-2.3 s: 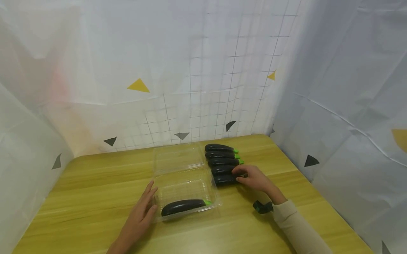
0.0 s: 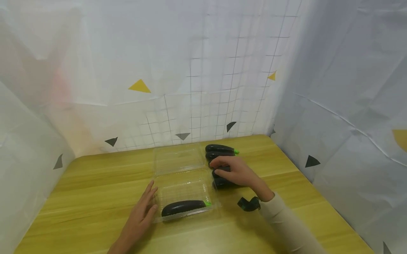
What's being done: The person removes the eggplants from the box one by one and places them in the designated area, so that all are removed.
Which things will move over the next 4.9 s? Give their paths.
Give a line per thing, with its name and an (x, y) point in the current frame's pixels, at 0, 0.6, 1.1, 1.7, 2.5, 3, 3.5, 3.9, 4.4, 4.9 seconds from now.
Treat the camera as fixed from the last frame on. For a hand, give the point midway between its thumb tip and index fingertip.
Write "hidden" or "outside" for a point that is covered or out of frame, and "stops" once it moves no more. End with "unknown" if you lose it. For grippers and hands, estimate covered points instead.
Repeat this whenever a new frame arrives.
dark purple eggplant with green stem: (184, 207) (184, 207) (184, 207) (184, 207) (184, 207) (184, 205) (183, 204) (182, 201) (182, 198) (184, 196)
right hand: (216, 169) (206, 172) (200, 176) (195, 184) (189, 197) (190, 204) (189, 204) (188, 202) (189, 199) (189, 196)

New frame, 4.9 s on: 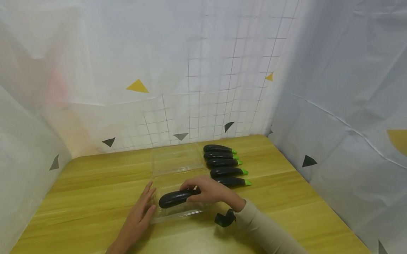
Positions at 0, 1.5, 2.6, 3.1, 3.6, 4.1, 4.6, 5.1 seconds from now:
dark purple eggplant with green stem: (182, 196) (188, 187) (202, 180) (210, 179) (215, 178) (221, 179) (228, 180) (232, 180)
right hand: (188, 196) (194, 187) (209, 180) (215, 180) (221, 178) (226, 179) (233, 179) (238, 179)

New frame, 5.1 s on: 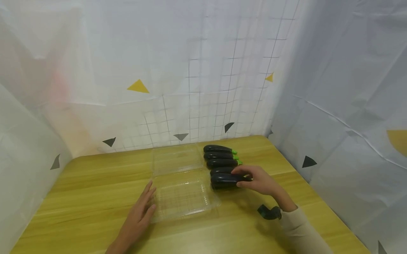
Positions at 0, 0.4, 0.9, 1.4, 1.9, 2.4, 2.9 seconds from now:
dark purple eggplant with green stem: (232, 180) (234, 180) (235, 183) (236, 186) stops
right hand: (238, 179) (240, 179) (241, 182) (241, 187) (240, 190) (241, 188) (242, 187)

